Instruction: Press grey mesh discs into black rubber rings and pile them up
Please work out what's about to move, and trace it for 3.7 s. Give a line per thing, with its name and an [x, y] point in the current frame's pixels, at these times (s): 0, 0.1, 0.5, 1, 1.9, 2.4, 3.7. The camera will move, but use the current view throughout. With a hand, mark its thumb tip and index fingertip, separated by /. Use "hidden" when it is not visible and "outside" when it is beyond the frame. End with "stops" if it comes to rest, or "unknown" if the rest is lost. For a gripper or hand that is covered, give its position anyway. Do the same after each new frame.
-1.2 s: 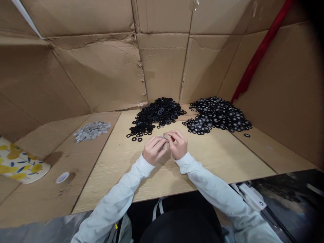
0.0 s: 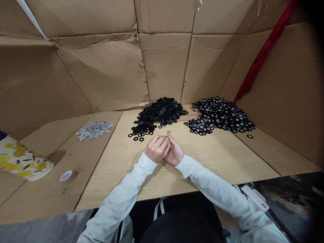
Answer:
left hand: [169, 144]/[170, 143] [170, 143]/[170, 144] [170, 147]/[173, 146] [170, 143]/[174, 138] [170, 144]/[174, 140] [170, 142]/[173, 138] [172, 143]/[174, 137]
right hand: [168, 132]/[165, 138] [167, 133]/[165, 139] [167, 135]/[160, 137] [173, 134]/[166, 135] [172, 133]/[172, 135] [171, 135]/[171, 137] [173, 131]/[166, 132]

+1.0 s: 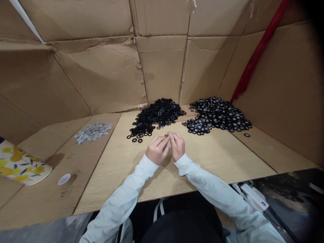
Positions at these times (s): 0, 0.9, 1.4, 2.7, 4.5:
bunch of grey mesh discs: hidden [168, 140] hidden [167, 143] [156, 140]

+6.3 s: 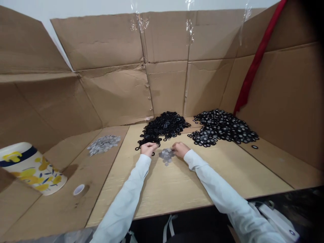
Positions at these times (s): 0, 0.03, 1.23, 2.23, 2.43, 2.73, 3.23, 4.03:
black rubber ring: [158, 145] [158, 146] [163, 150] [159, 146] [165, 147] [162, 150] [158, 147] [163, 151]
left hand: [159, 145]/[157, 145] [159, 146]/[157, 146] [164, 149]/[163, 149] [160, 146]/[158, 146] [166, 147]/[164, 147] [160, 143]/[157, 142] [158, 147]/[159, 146] [164, 150]/[164, 150]

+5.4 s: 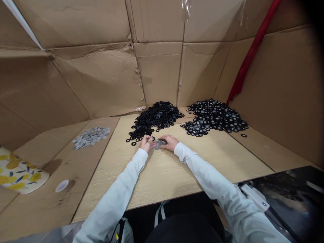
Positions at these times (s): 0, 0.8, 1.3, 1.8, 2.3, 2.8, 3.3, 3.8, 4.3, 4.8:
black rubber ring: [152, 138] [155, 142] [152, 139] [155, 140] [157, 140] [155, 139] [160, 139] stops
left hand: [154, 138]/[150, 138] [158, 142]/[153, 142] [155, 139]/[151, 139] [156, 141]/[152, 140] [159, 141]/[158, 141] [156, 137]/[155, 139] [160, 140]/[159, 141] [162, 142]/[161, 144] [162, 144]/[158, 139] [158, 138]/[157, 139]
right hand: [159, 147]/[158, 140] [165, 144]/[163, 141] [159, 147]/[158, 142] [160, 142]/[159, 139] [161, 143]/[156, 137] [157, 142]/[157, 136] [158, 140]/[160, 140] [158, 139]/[159, 142] [159, 137]/[160, 139] [159, 135]/[158, 139]

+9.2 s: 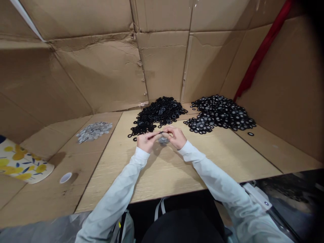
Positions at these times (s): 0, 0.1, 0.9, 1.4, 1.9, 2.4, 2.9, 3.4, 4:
left hand: [161, 135]/[160, 132] [161, 136]/[161, 133] [161, 134]/[161, 130] [162, 137]/[161, 133] [162, 136]/[162, 132] [162, 136]/[162, 132] [158, 131]/[164, 134] [162, 134]/[165, 135] [148, 139]/[150, 141]
right hand: [164, 134]/[163, 136] [165, 134]/[163, 136] [162, 133]/[161, 133] [163, 134]/[162, 136] [165, 133]/[164, 135] [164, 133]/[163, 134] [163, 133]/[162, 134] [165, 136]/[161, 135] [195, 124]/[195, 121]

